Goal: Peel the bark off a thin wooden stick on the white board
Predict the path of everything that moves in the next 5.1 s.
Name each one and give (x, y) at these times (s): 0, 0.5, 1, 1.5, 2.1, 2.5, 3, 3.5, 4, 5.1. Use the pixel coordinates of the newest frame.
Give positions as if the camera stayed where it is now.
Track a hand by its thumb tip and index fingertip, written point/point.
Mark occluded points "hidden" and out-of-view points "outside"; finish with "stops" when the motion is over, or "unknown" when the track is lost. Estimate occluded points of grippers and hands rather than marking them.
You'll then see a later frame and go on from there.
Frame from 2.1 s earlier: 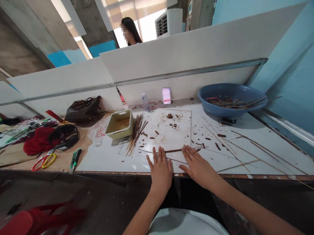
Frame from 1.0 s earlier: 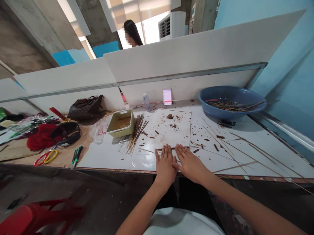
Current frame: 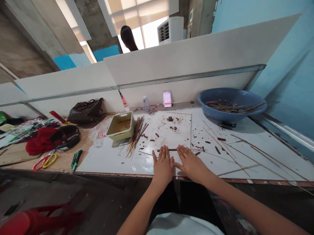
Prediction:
thin brown-coated stick: (173, 149) (173, 147) (173, 149) (173, 150) (173, 150) (174, 149) (175, 149) (174, 150) (180, 148) (181, 147)
left hand: (171, 156)/(169, 145) (170, 156)/(167, 146) (168, 157)/(166, 146) (155, 157)/(154, 148) (162, 151)/(163, 152) (140, 139)/(144, 134) (176, 161)/(176, 147) (176, 159)/(175, 148) (176, 149)/(177, 145) (179, 148)/(180, 150)
right hand: (173, 161)/(176, 146) (174, 161)/(177, 146) (175, 162)/(178, 146) (178, 166)/(179, 149) (176, 163)/(178, 146) (176, 162)/(179, 146) (175, 162)/(175, 145) (172, 162)/(173, 147) (186, 147)/(184, 148) (186, 147)/(185, 149)

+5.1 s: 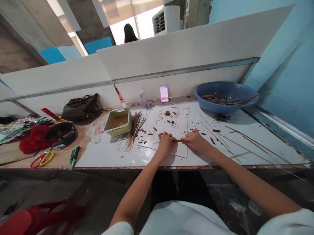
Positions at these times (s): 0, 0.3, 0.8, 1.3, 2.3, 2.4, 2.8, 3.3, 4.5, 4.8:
thin brown-coated stick: (178, 140) (178, 140) (173, 143) (172, 142) (171, 145) (171, 145) (172, 146) (172, 146) (171, 144) (174, 144)
left hand: (176, 141)/(177, 143) (177, 141)/(178, 143) (166, 143)/(167, 144) (161, 143)/(163, 145) (171, 156)/(171, 143) (171, 154)/(170, 142) (173, 155)/(170, 144) (170, 154)/(168, 144) (167, 148)/(164, 139) (175, 155)/(174, 143)
right hand: (183, 140)/(182, 143) (181, 141)/(181, 143) (179, 141)/(181, 145) (179, 141)/(180, 145) (171, 156)/(170, 140) (170, 154)/(170, 139) (171, 157)/(171, 141) (173, 159)/(172, 143) (173, 155)/(173, 140) (174, 157)/(173, 141)

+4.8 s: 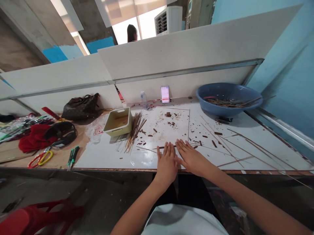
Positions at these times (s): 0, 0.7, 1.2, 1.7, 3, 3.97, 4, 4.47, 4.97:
thin brown-coated stick: (174, 146) (173, 142) (172, 141) (172, 139) (172, 141) (174, 144) stops
left hand: (175, 157)/(174, 145) (174, 147)/(171, 138) (172, 145)/(169, 137) (171, 144)/(168, 137) (167, 147)/(165, 139) (165, 152)/(164, 142) (166, 150)/(165, 141) (182, 145)/(183, 146) (182, 144)/(183, 146)
right hand: (174, 159)/(173, 143) (171, 150)/(172, 138) (170, 149)/(173, 137) (172, 149)/(174, 137) (174, 153)/(176, 138) (192, 147)/(188, 140) (192, 146)/(188, 141) (185, 144)/(185, 146) (203, 143)/(202, 146)

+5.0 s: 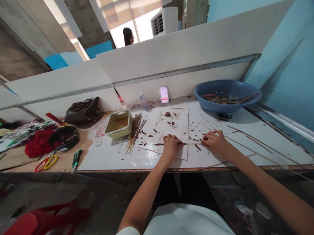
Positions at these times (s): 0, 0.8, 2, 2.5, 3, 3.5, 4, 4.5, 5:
left hand: (183, 143)/(183, 145) (165, 145)/(167, 141) (165, 151)/(164, 141) (169, 160)/(169, 146) (170, 155)/(169, 144) (169, 152)/(167, 142) (160, 143)/(161, 138) (158, 143)/(160, 146) (157, 143)/(158, 144)
right hand: (203, 141)/(202, 144) (210, 136)/(207, 137) (167, 155)/(168, 140) (169, 160)/(170, 146) (170, 159)/(170, 143) (170, 158)/(172, 142) (169, 151)/(171, 138) stops

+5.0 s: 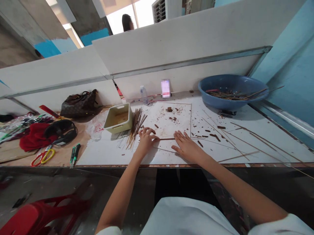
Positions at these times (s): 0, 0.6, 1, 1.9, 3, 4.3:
left hand: (159, 139)/(159, 140) (158, 138)/(159, 140) (165, 145)/(165, 136) (163, 143)/(163, 135) (160, 140)/(158, 133) (158, 145)/(155, 138)

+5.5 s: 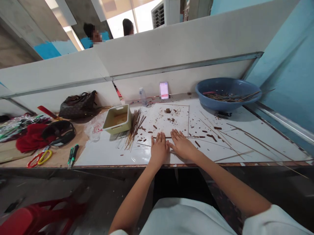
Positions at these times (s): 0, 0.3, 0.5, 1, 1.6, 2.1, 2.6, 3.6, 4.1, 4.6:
left hand: (167, 143)/(165, 134) (164, 145)/(164, 137) (164, 142)/(163, 134) (164, 143)/(161, 135) (162, 146)/(160, 137) (160, 146)/(159, 138) (159, 145)/(157, 137) (169, 143)/(169, 134) (168, 141)/(166, 132) (166, 138)/(164, 131)
right hand: (167, 144)/(169, 133) (168, 149)/(170, 136) (167, 145)/(171, 133) (168, 147)/(171, 133) (169, 153)/(172, 138) (169, 153)/(172, 138) (170, 153)/(172, 138) (165, 145)/(169, 135) (166, 142)/(169, 133) (166, 141)/(170, 131)

